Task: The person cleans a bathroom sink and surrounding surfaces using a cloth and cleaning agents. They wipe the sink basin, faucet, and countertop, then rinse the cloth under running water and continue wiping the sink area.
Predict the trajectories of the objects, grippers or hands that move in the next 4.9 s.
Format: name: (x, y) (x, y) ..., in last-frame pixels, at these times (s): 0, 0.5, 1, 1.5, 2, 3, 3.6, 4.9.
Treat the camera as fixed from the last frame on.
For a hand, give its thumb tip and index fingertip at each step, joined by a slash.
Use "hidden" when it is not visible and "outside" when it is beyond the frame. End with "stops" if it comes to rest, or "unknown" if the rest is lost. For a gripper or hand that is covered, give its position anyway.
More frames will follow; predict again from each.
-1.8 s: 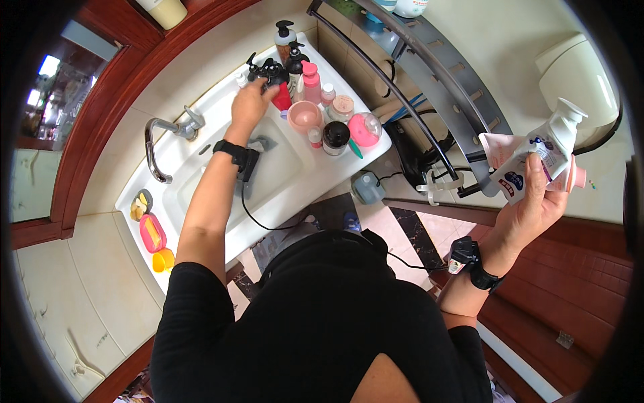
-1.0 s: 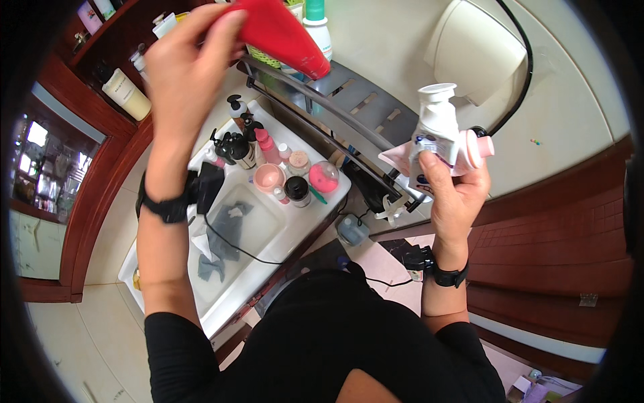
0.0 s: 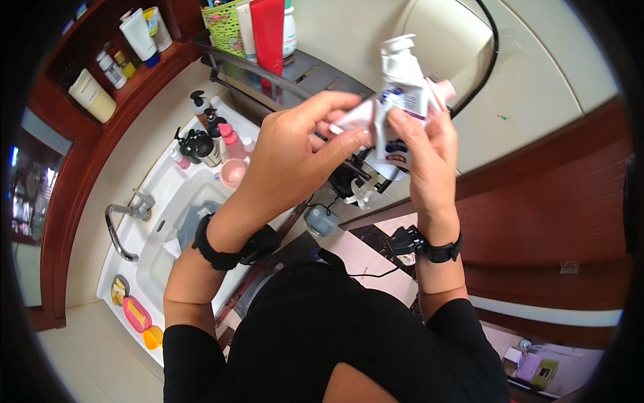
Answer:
white and blue toothpaste tube: (401, 98) (346, 73) (364, 71) (377, 117) stops
pale pink tube: (362, 117) (393, 89) (382, 95) (360, 137) stops
dark brown bottle with white label: (266, 183) (266, 183) (266, 183) (266, 183) (270, 183) (308, 41) (319, 51) (319, 51)
left hand: (353, 131)/(354, 108) (331, 120)/(322, 102) (344, 78)/(339, 75) (297, 85)/(286, 83) (271, 181)/(261, 173) outside (205, 68)/(199, 57) (246, 186)/(236, 177)
right hand: (398, 109)/(402, 79) (355, 97)/(386, 67) (409, 129)/(424, 108) (373, 136)/(386, 115) (378, 138)/(398, 136) (370, 138)/(389, 152) (374, 138)/(392, 153) (384, 131)/(398, 149)

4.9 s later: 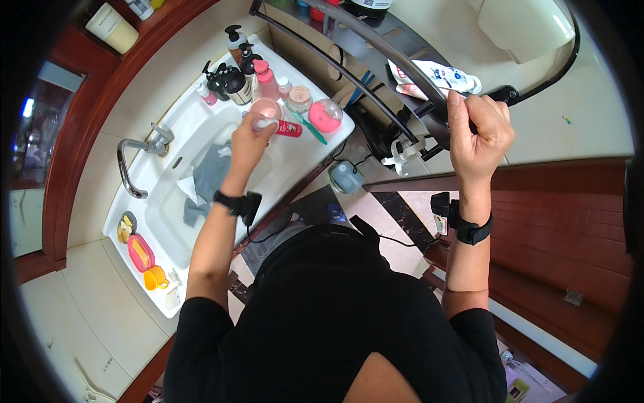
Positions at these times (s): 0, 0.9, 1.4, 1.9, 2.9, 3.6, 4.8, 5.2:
white and blue toothpaste tube: (441, 77) (441, 77) (441, 77) (441, 77) (413, 56) (561, 73) (415, 35) (420, 55)
pale pink tube: (415, 91) (415, 91) (415, 91) (415, 91) (419, 80) (523, 82) outside (435, 25)
pink-red foam pump bottle with clear cap: (281, 127) (428, 11) stops
glass jar with peach lid: (299, 98) (299, 98) (299, 98) (297, 90) (290, 55) (443, 66) (466, 90) (466, 90)
left hand: (273, 129)/(263, 118) outside (344, 6)/outside (303, 105)/(302, 87) (263, 59)/(265, 26) (447, 69)/(455, 33) outside (424, 32)/(394, 23)
right hand: (445, 91)/(457, 115) (439, 96)/(455, 107) (448, 92)/(457, 107) (459, 98)/(461, 107) (436, 96)/(428, 63) (522, 103)/(534, 91) (492, 95)/(511, 84) (470, 100)/(488, 88)

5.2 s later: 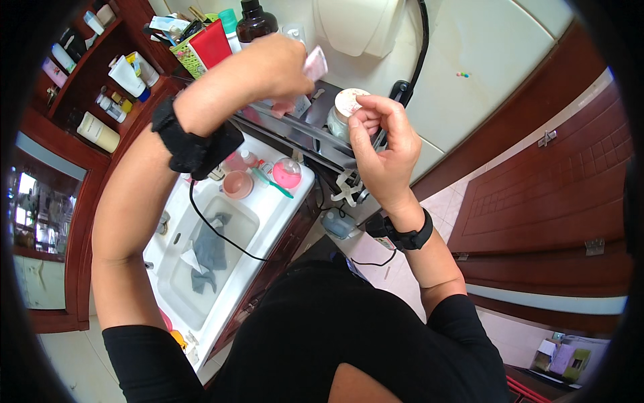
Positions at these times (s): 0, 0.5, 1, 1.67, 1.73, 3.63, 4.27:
white and blue toothpaste tube: (300, 103) (291, 93) stops
pale pink tube: (312, 69) (290, 52) (310, 81) (309, 88) (309, 87) (307, 66) (307, 66)
left hand: (304, 80)/(282, 85) (285, 44)/(274, 48) (306, 66)/(303, 58) (297, 83)/(294, 74) (299, 82)/(293, 76) (241, 191)/(234, 185) (272, 162)/(270, 161)
right hand: (355, 118)/(362, 99) (348, 131)/(352, 116) (342, 135)/(344, 123) (341, 138)/(344, 127) (341, 137)/(344, 127) (330, 122)/(334, 123) (350, 127)/(346, 125)

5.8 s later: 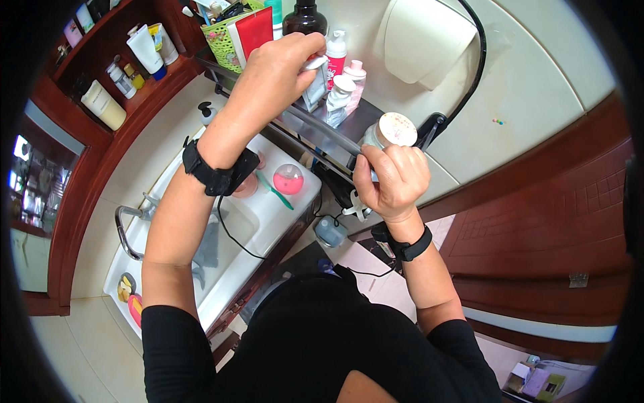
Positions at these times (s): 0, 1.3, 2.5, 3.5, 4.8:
small toothpaste tube with red cap: (315, 84) (314, 104) stops
white cream tube: hidden (227, 156) (302, 61) (315, 60) (315, 60)
small pink bottle with white cap: (255, 158) (255, 158) (255, 158) (255, 158) (275, 229)
left hand: (315, 68)/(319, 47) (229, 161)/(225, 157) (299, 45)/(286, 33) (252, 171)/(249, 160) (244, 228)/(242, 221)
right hand: (363, 156)/(367, 151) (385, 152)/(383, 145) (363, 157)/(367, 151) (397, 153)/(392, 146) (263, 246)/(262, 222)

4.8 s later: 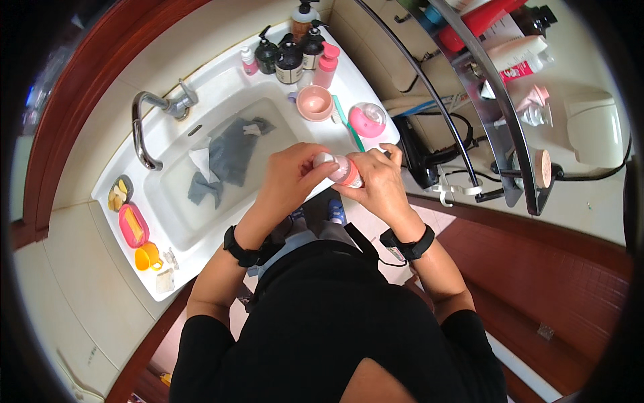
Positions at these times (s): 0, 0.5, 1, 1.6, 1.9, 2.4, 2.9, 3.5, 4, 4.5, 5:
small pink bottle with white cap: (340, 169) (375, 193) (437, 243) (490, 238) (506, 233) (521, 217) (523, 170) (504, 138) (482, 141) (464, 151) (459, 153)
teal scrub brush: (348, 124) (348, 124) (343, 125) (434, 221) (474, 197) (471, 171) (445, 104) (414, 113) (393, 109) (412, 100) (420, 117)
left hand: (333, 166)/(329, 155) (347, 161)/(344, 154) (354, 144)/(345, 149) (420, 229)/(412, 226) (464, 197)/(461, 204) (467, 167)/(464, 173) (443, 121)/(437, 118) (403, 121)/(405, 124) (386, 122)/(384, 123) (405, 115)/(400, 116) (411, 131)/(406, 131)
right hand: (338, 190)/(348, 163) (368, 211)/(376, 191) (436, 262)/(444, 243) (497, 252)/(498, 244) (515, 238)/(515, 234) (524, 217)/(523, 213) (527, 172)/(526, 168) (506, 137)/(503, 135) (483, 139)/(480, 139) (467, 147)/(463, 146) (462, 147)/(459, 145)

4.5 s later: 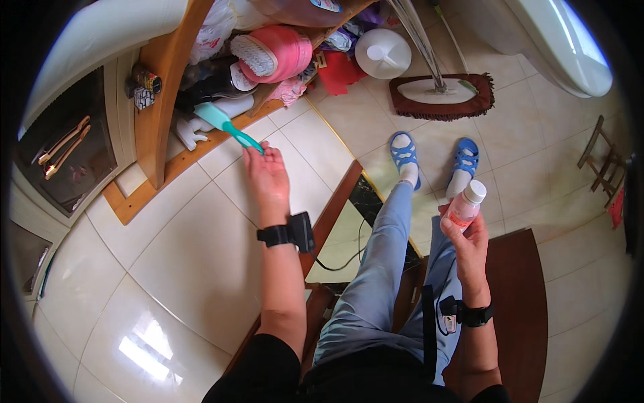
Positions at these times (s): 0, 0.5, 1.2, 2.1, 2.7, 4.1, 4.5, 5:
small pink bottle with white cap: (465, 207) (459, 198) (454, 196) (454, 173) hidden hidden hidden hidden
teal scrub brush: (227, 126) (286, 137) (266, 75) (256, 24) hidden hidden hidden hidden
left hand: (248, 147)/(252, 140) (285, 162)/(290, 152) (292, 119)/(287, 111) (446, 179)/(445, 139) unknown
right hand: (443, 222)/(452, 202) (437, 211)/(448, 191) (433, 211)/(443, 190) (435, 192)/(456, 162) (546, 265)/(589, 242) outside (248, 376)/(230, 372) (187, 347)/(187, 329)

